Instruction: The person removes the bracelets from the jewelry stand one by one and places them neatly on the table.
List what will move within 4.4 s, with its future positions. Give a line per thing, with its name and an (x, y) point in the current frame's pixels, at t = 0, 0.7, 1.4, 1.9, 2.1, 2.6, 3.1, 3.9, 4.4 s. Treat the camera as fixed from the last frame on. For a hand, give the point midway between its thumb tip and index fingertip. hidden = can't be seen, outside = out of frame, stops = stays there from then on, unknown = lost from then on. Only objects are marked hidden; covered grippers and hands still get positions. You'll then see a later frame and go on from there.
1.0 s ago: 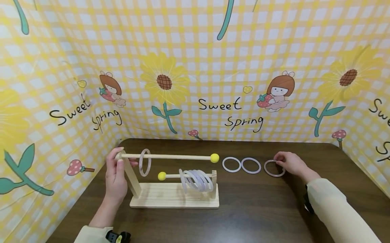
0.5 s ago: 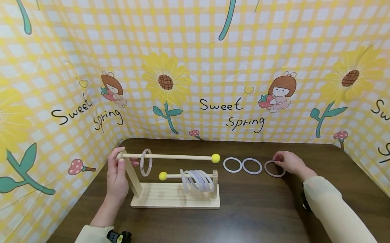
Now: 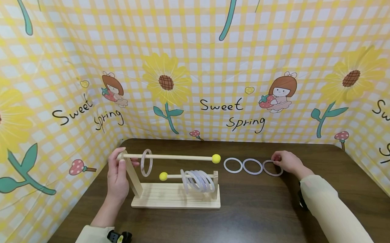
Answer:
right hand: (265, 161) (260, 157) (230, 174) (198, 191) (186, 192) (164, 181) (150, 177) (141, 177) (141, 180)

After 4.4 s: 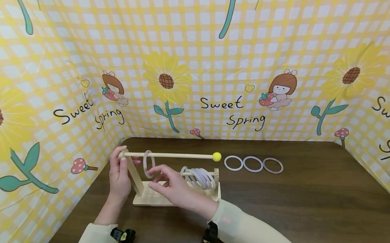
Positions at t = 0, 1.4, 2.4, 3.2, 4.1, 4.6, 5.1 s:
translucent pinkish bracelet: (149, 164) (182, 166) (202, 167) (213, 163) (237, 156) (254, 160) (278, 157)
right hand: (142, 178) (174, 177) (197, 174) (209, 168) (233, 162) (256, 160) (280, 154)

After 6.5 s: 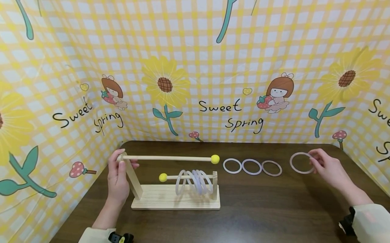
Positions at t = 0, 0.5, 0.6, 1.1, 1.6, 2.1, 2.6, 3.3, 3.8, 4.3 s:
translucent pinkish bracelet: (302, 163) (302, 168) (300, 168) (298, 169) (296, 170) (293, 170) stops
right hand: (301, 155) (299, 160) (297, 160) (295, 164) (293, 167) (290, 167) (291, 166) (261, 165) (234, 184) (209, 198)

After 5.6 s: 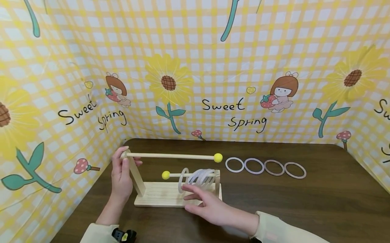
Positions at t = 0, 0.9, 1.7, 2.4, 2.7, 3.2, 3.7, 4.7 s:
pale mauve bracelet: (183, 180) (178, 184) (164, 182) (167, 187) (180, 186) (206, 191) (233, 187) (242, 184)
right hand: (176, 194) (168, 189) (158, 188) (164, 191) (178, 190) (207, 191) (233, 183) (237, 176)

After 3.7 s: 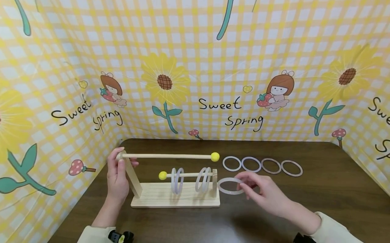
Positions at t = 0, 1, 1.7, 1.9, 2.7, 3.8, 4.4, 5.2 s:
pale mauve bracelet: (230, 186) (240, 183) (238, 183) (237, 184) (234, 179) stops
right hand: (231, 182) (235, 175) (232, 174) (231, 175) (231, 172) (214, 195) (185, 201) (172, 198)

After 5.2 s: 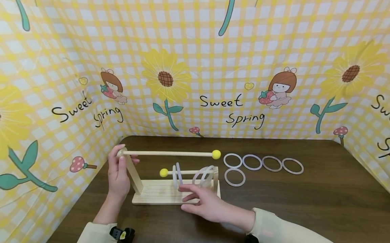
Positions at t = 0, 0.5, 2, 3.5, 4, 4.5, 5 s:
milky white bracelet: (175, 178) (173, 178) (162, 180) (214, 192) (240, 186) (258, 176) (260, 177)
right hand: (173, 196) (166, 194) (156, 188) (216, 193) (241, 183) (257, 172) (258, 172)

